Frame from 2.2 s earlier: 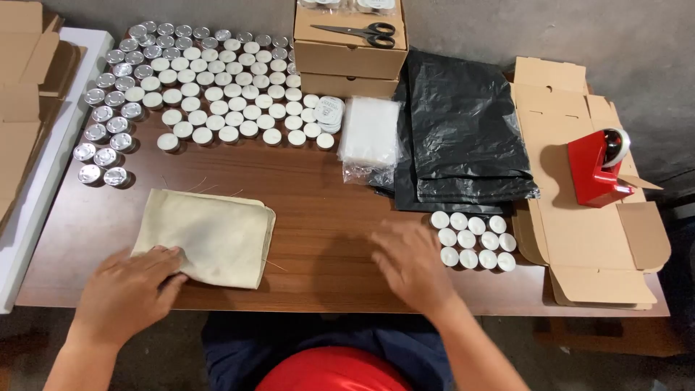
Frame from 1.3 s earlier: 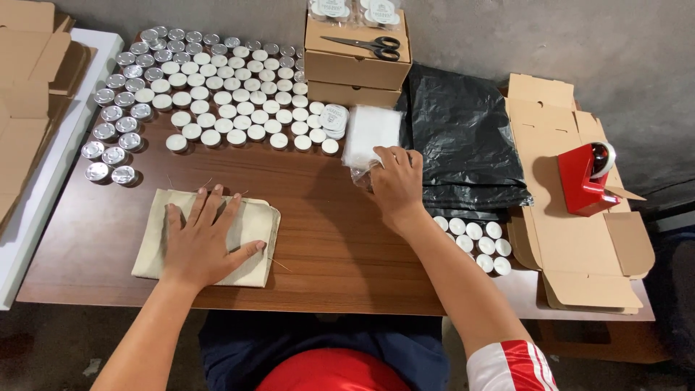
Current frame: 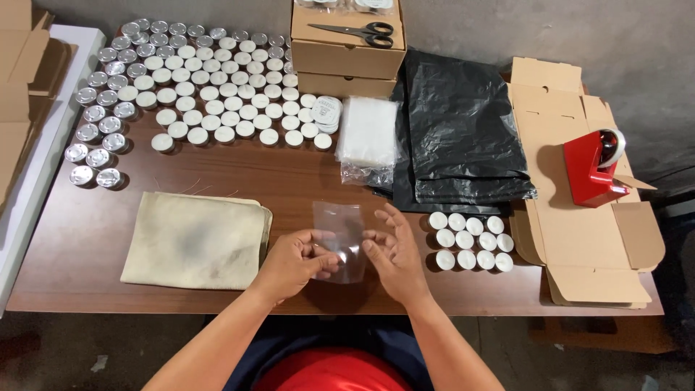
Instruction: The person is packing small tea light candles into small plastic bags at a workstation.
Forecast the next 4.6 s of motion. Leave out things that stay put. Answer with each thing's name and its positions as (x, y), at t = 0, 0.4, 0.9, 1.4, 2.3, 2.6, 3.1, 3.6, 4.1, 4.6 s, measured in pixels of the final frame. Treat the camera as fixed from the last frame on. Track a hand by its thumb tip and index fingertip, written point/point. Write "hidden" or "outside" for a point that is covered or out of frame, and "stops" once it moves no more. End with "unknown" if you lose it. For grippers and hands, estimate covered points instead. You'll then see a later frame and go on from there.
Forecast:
small clear plastic bag: (338, 241) (323, 230) (334, 220) (344, 226) (342, 228) (340, 226) stops
white tea light candle: (444, 258) (444, 258) (444, 258) (444, 258) (388, 274) (356, 267) (356, 261) (334, 209) stops
white tea light candle: (444, 238) (444, 238) (444, 238) (444, 238) (444, 238) (444, 238) (444, 238) (444, 238) (394, 256) (349, 265)
left hand: (336, 259)/(334, 236) (332, 245)/(324, 232) (345, 273)/(340, 250) (340, 265)/(345, 257) (337, 261)/(336, 261) (341, 260)/(337, 263) (334, 258)/(335, 268) (335, 255)/(334, 268) (340, 261)/(336, 263) (338, 259)/(337, 260)
right hand: (369, 242)/(387, 206) (342, 264)/(343, 250) (359, 251)/(353, 253) (369, 264)/(367, 261) (388, 289)/(388, 280) (360, 276)/(360, 269) (369, 276)/(362, 267) (376, 274)/(377, 269) (391, 271)/(394, 265) (355, 274)/(354, 271)

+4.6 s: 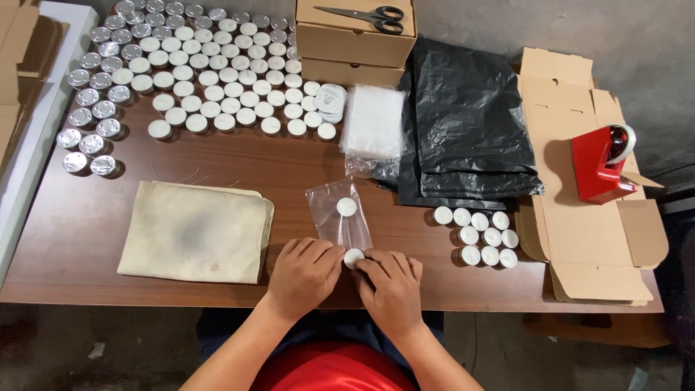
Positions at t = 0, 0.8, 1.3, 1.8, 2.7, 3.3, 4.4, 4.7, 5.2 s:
white tea light candle: (353, 257) (320, 200) stops
white tea light candle: (443, 215) (443, 215) (398, 249) (355, 256) (344, 209) stops
white tea light candle: (462, 216) (462, 216) (462, 216) (462, 216) (460, 216) (420, 223) (324, 215) stops
right hand: (358, 267)/(358, 264) (407, 240)/(411, 221) (394, 254)/(393, 246) (353, 268)/(356, 265) (442, 235)/(452, 218) (411, 239)/(419, 222) (355, 270)/(351, 265) (351, 272)/(352, 267) (366, 206)/(371, 195)

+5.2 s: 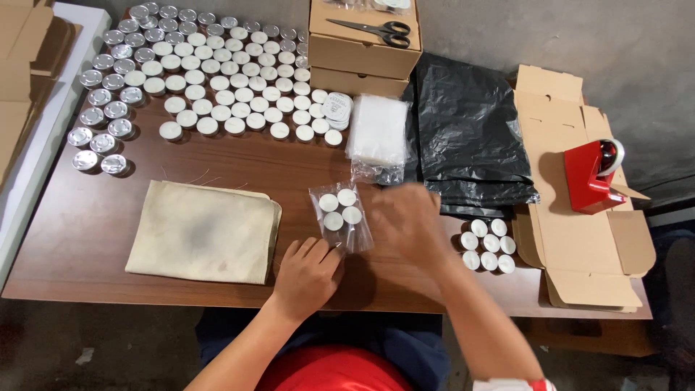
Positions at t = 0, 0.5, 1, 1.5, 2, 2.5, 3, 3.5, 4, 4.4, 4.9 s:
small clear plastic bag: (341, 217) (338, 219) (339, 218) (337, 213) (339, 214) (337, 211) stops
white printed paper label: (338, 108) (334, 109) (331, 110) (363, 254) (352, 255) (352, 229) (348, 226) (344, 221) (341, 212) (338, 208) (338, 208)
left hand: (338, 255)/(334, 258) (332, 253)/(333, 255) (330, 257)/(334, 258) (339, 254)/(339, 247) stops
right hand: (371, 211)/(375, 201) (334, 122)/(330, 104) (341, 107)/(345, 112) (388, 266)/(380, 261) (355, 268)/(361, 274) (357, 242)/(360, 248) (353, 238)/(361, 248) (354, 238)/(368, 242) (353, 231)/(356, 222) (353, 222)/(356, 206) (355, 222)/(355, 210)

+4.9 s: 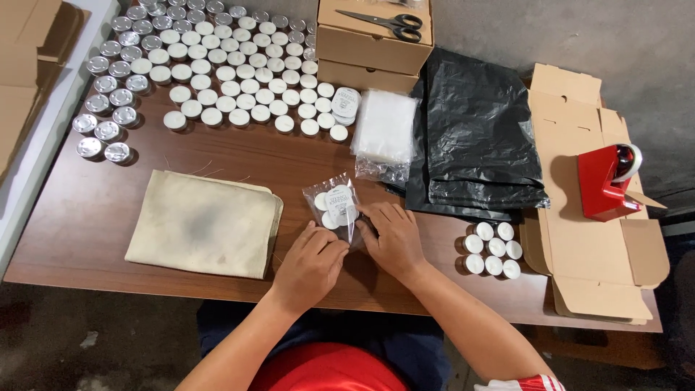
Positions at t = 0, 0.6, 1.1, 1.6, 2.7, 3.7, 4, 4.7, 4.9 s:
small clear plastic bag: (335, 207) (337, 213) (336, 213) (338, 215) (347, 237) (348, 250) (349, 252) stops
white tea light candle: (341, 191) (347, 194) (347, 193) (346, 193) (362, 254) (364, 261) (364, 262) stops
white tea light candle: (323, 201) (326, 200) (326, 199) (326, 199) (340, 252) (343, 261) (343, 261) hidden hidden
white tea light candle: (330, 219) (331, 221) (330, 220) (330, 218) (338, 233) (338, 240) (340, 242) hidden hidden
left hand: (345, 251)/(344, 247) (361, 256)/(324, 208) (358, 253)/(323, 206) (325, 270)/(328, 226) (328, 213)/(335, 209) (331, 227)/(336, 215) (339, 235)/(342, 223) (352, 266)/(346, 251) (350, 267)/(347, 253)
right hand: (357, 221)/(357, 208) (359, 229)/(356, 204) (359, 234)/(354, 203) (381, 245)/(364, 206) (376, 215)/(373, 212) (368, 235)/(368, 219) (372, 236)/(368, 233) (372, 251)/(370, 250) (372, 255)/(368, 253)

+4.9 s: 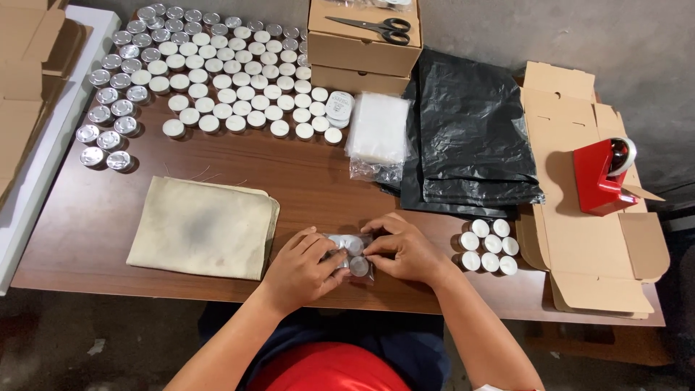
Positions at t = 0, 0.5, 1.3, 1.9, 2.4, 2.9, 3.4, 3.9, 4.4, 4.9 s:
red tape dispenser: (605, 176) (605, 176) (604, 165) (463, 141) (461, 146) stops
left hand: (347, 267)/(343, 254) (349, 269)/(346, 254) (349, 268)/(347, 255) (346, 270)/(345, 255) (347, 269)/(344, 254) (347, 269)/(344, 254) (347, 269)/(345, 254) (346, 267)/(343, 255) (344, 267)/(335, 260) (330, 264)/(331, 264)
right hand: (369, 255)/(364, 253) (582, 184)/(654, 183) (593, 187)/(612, 189) (454, 164)/(483, 162) (481, 151)/(464, 160) (485, 156)/(477, 155) (467, 176)/(470, 186) (455, 192)/(453, 192) (355, 254)/(349, 253) (352, 257)/(360, 251)

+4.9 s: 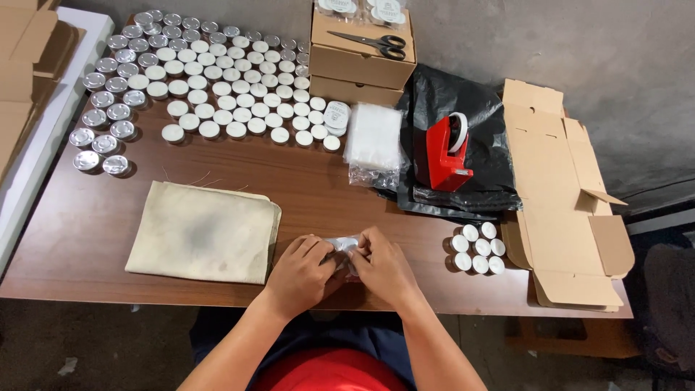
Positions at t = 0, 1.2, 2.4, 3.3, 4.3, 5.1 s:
small clear plastic bag: (343, 256) (348, 258) (356, 241) (212, 164) stops
white printed paper label: hidden hidden (353, 244) (208, 162) stops
small clear plastic bag: hidden hidden hidden hidden (369, 140) (364, 244)
left hand: (332, 264)/(331, 264) (349, 275)/(344, 242) (348, 259)/(347, 239) (198, 157)/(186, 132) (343, 245)/(338, 234) (345, 248)/(346, 241)
right hand: (351, 257)/(359, 251) (361, 278)/(369, 262) (375, 236)/(360, 232) (347, 258)/(342, 243) (375, 160)/(377, 166) (375, 214)/(371, 200)

